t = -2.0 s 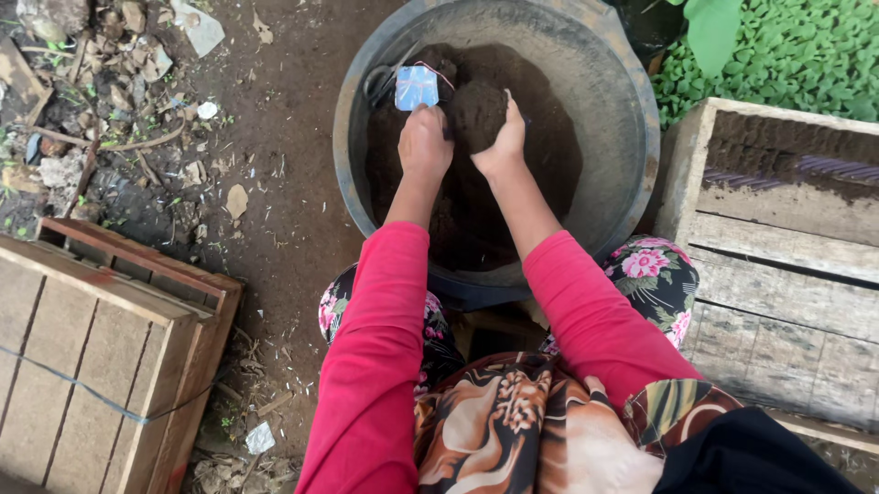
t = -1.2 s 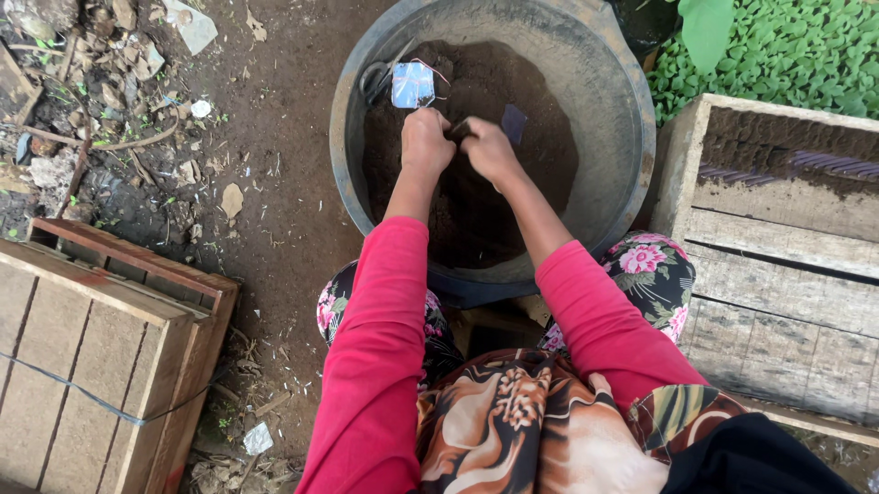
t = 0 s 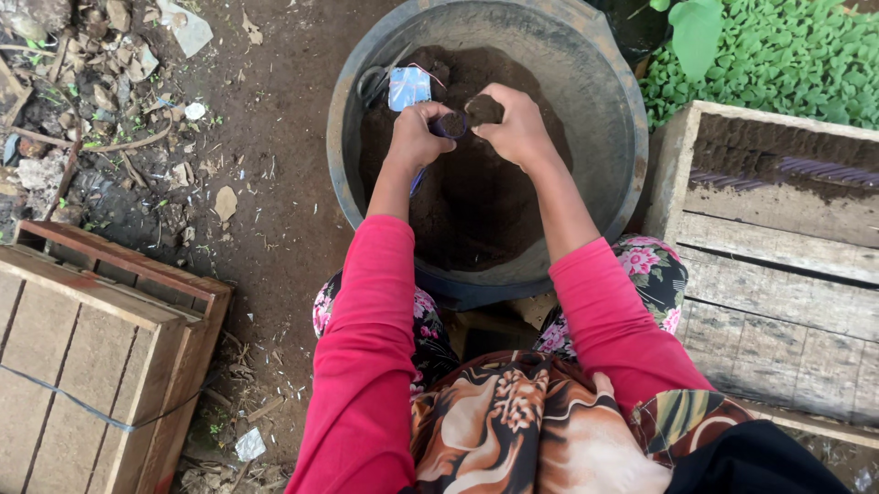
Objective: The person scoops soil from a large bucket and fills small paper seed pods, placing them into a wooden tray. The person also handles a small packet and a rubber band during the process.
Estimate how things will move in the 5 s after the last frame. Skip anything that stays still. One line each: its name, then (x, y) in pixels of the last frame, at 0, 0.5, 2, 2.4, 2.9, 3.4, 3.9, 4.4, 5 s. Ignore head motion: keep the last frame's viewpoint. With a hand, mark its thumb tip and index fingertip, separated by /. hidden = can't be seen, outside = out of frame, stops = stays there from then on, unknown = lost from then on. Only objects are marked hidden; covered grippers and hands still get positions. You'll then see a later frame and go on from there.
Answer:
small purple seed pod sleeve: (450, 126) (511, 119) hidden hidden hidden hidden hidden hidden hidden
small purple seed pod sleeve: (511, 130) (511, 130) (511, 130) (510, 112) (475, 110) (454, 121) (445, 123) (451, 130) (457, 139)
left hand: (453, 146)/(457, 124) (518, 141)/(509, 77) (475, 87)/(474, 70) (472, 116)/(453, 92) (469, 106)/(463, 114) (447, 122)/(438, 112) (442, 129)/(443, 117) (445, 146)/(440, 143) (448, 147)/(449, 126)
right hand: (478, 128)/(477, 116) (516, 135)/(512, 101) (544, 118)/(531, 124) (512, 100)/(516, 112) (503, 96)/(505, 89) (511, 86)/(512, 78) (488, 88)/(470, 92) (497, 51)/(467, 54) (464, 145)/(455, 141)

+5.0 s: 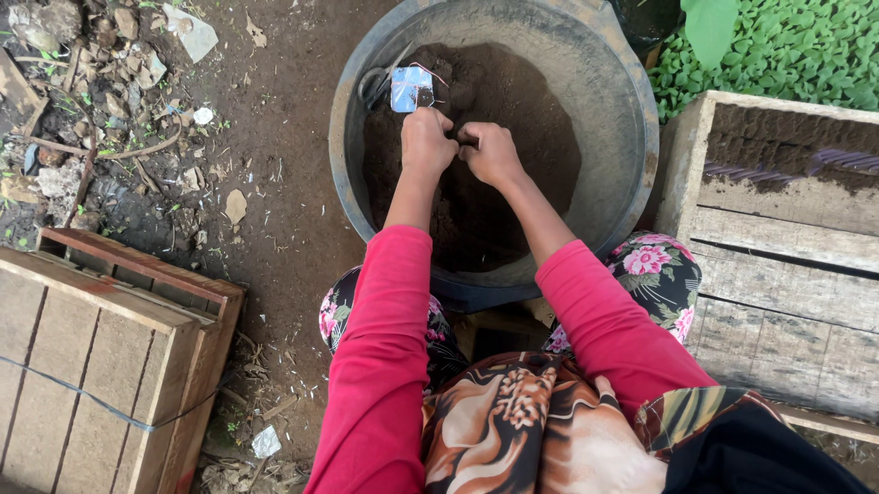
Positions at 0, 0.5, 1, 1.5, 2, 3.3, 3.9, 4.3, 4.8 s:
small purple seed pod sleeve: (459, 139) (487, 120) (768, 109) (814, 158) hidden hidden hidden hidden hidden
small purple seed pod sleeve: hidden hidden hidden hidden (450, 143) (446, 120) (453, 132) (457, 139) (455, 130)
left hand: (449, 148)/(450, 126) (497, 149)/(476, 135) (451, 175)/(414, 144) (414, 157)/(409, 151) (441, 141)/(431, 143) (434, 140)/(437, 133) (446, 150)/(436, 145) (450, 148)/(446, 128) (471, 149)/(468, 131)
right hand: (465, 146)/(455, 142) (506, 132)/(506, 103) (760, 114)/(761, 103) (814, 180)/(810, 159) (574, 91)/(572, 72) (498, 80)/(472, 77) (473, 83)/(460, 84) (461, 148)/(456, 147) (481, 111)/(473, 104)

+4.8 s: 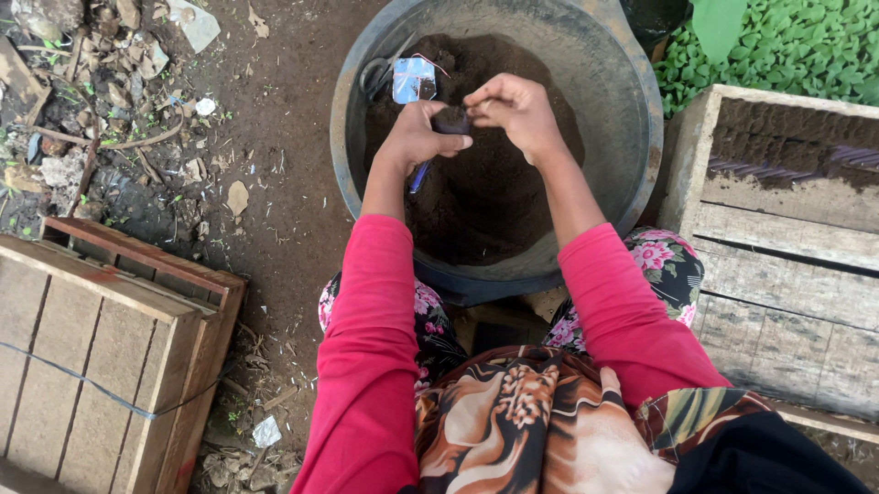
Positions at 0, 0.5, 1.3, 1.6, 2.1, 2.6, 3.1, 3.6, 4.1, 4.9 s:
small purple seed pod sleeve: (452, 123) (450, 121) (783, 118) (868, 161) hidden hidden hidden hidden hidden hidden
small purple seed pod sleeve: hidden hidden hidden hidden hidden (471, 127) (447, 118) (451, 115) (458, 116) (471, 117)
left hand: (468, 143)/(465, 125) (448, 141)/(449, 121) (448, 166)/(408, 136) (424, 164)/(409, 146) (439, 156)/(405, 131) (478, 105)/(467, 121) (438, 120)/(438, 125) (446, 127)/(449, 112) (450, 139)/(440, 136) (467, 144)/(467, 113)
right hand: (479, 105)/(470, 97) (477, 130)/(471, 119) (769, 131)/(788, 118) (858, 166)/(864, 173) (796, 89)/(846, 77) (468, 124)/(471, 117) (481, 91)/(491, 90) (497, 63)/(472, 63) (486, 41)/(464, 53) (491, 113)/(483, 110)

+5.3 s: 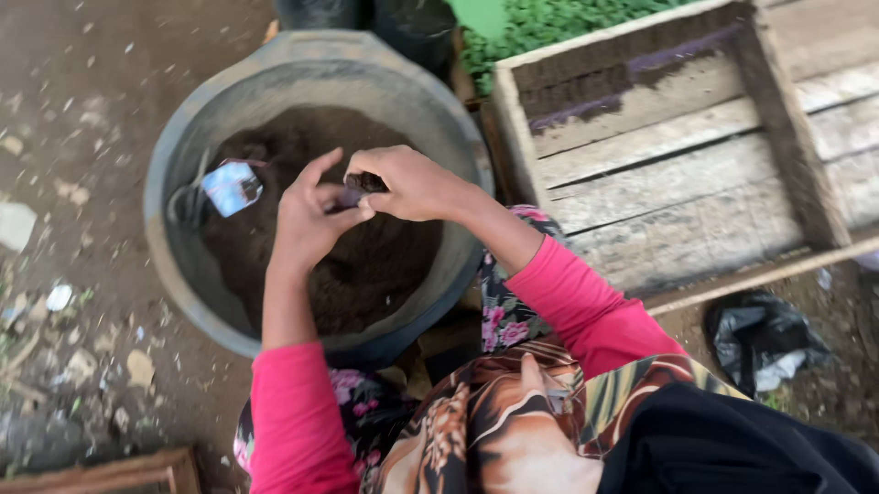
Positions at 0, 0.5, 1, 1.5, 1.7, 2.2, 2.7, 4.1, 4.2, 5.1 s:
small purple seed pod sleeve: (357, 189) (658, 70) (647, 68) hidden hidden hidden hidden hidden hidden hidden
small purple seed pod sleeve: hidden hidden hidden hidden hidden hidden hidden (268, 223) (275, 224) (287, 211)
left hand: (370, 215)/(340, 154) (380, 202)/(372, 172) (591, 160)/(602, 120) (584, 154)/(589, 109) (584, 151)/(588, 109) (430, 138)/(429, 103) (290, 256)/(275, 250) (271, 233)/(259, 232) (273, 233)/(272, 233) (299, 225)/(289, 227)
right hand: (361, 197)/(342, 169) (659, 80)/(667, 75) (649, 87)/(641, 79) (638, 88)/(626, 83) (631, 87)/(621, 82) (619, 76)/(603, 80) (315, 166)/(304, 157) (333, 207)/(355, 197) (322, 202)/(340, 199) (257, 143)/(265, 135)

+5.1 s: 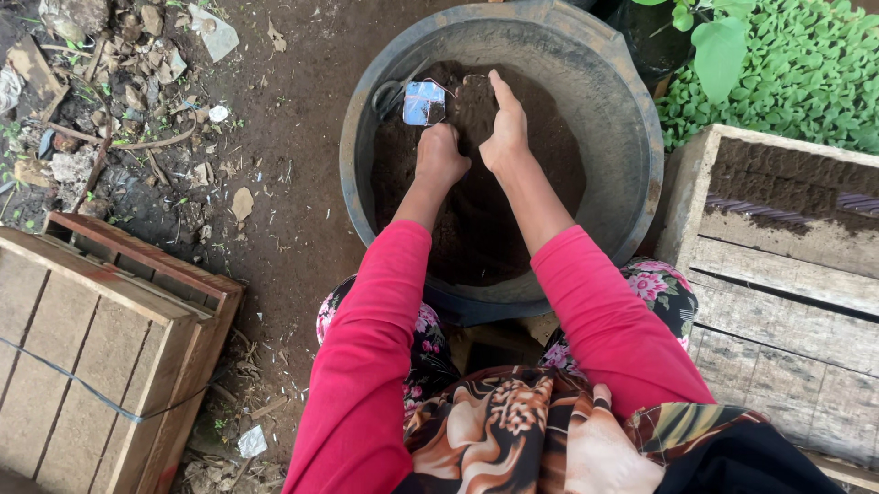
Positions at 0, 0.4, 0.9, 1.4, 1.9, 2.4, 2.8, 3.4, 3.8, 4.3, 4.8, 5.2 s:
small purple seed pod sleeve: (459, 146) (464, 144) (472, 144) (582, 153) (865, 205) hidden hidden hidden hidden hidden hidden hidden
small purple seed pod sleeve: hidden hidden hidden hidden hidden hidden hidden (474, 140) (457, 149) (460, 150) stops
left hand: (457, 163)/(450, 160) (456, 161)/(452, 148) (473, 165)/(470, 131) (551, 179)/(562, 115) (468, 140)/(466, 114) (447, 170)/(432, 160) (429, 164)/(426, 161) (462, 137)/(469, 147) (452, 147)/(453, 140) (445, 155)/(450, 148) (457, 161)/(456, 148) (456, 160)/(460, 140)
right hand: (493, 76)/(492, 72) (476, 147)/(466, 148) (494, 143)/(487, 141) (577, 169)/(588, 139) (861, 216)/(862, 215) (831, 158)/(837, 165) (538, 124)/(530, 112) (489, 121)/(483, 122) (485, 131)/(486, 131) (511, 87)/(484, 82) (491, 87)/(473, 90) (475, 161)/(466, 159)

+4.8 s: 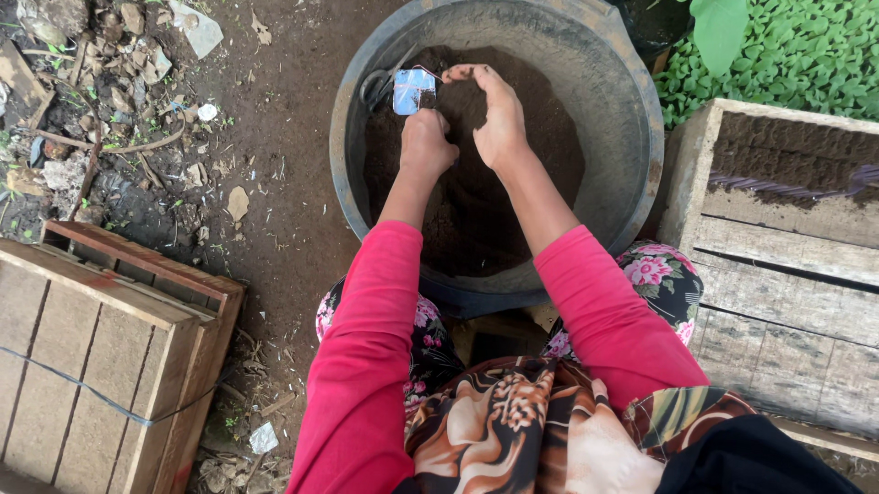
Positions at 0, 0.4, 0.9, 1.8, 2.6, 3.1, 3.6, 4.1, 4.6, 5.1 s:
small purple seed pod sleeve: (452, 139) (455, 140) (486, 129) outside hidden hidden hidden hidden hidden hidden
small purple seed pod sleeve: hidden hidden hidden hidden hidden (442, 158) (463, 148) (439, 152) (446, 150) (462, 139)
left hand: (446, 151)/(445, 138) (446, 150)/(448, 129) (495, 155)/(486, 134) (480, 136)/(474, 105) (437, 188)/(417, 160) (435, 154)/(437, 158) (456, 147)/(459, 146) (430, 150)/(434, 137) (440, 141)/(442, 130) (454, 138)/(444, 128)
right hand: (474, 73)/(456, 78) (464, 150)/(455, 148) (515, 134)/(499, 107) outside (755, 78)/(757, 37) (488, 138)/(486, 130) (495, 154)/(499, 164) (481, 130)/(474, 144) (486, 125)/(483, 123) (469, 140)/(468, 137)

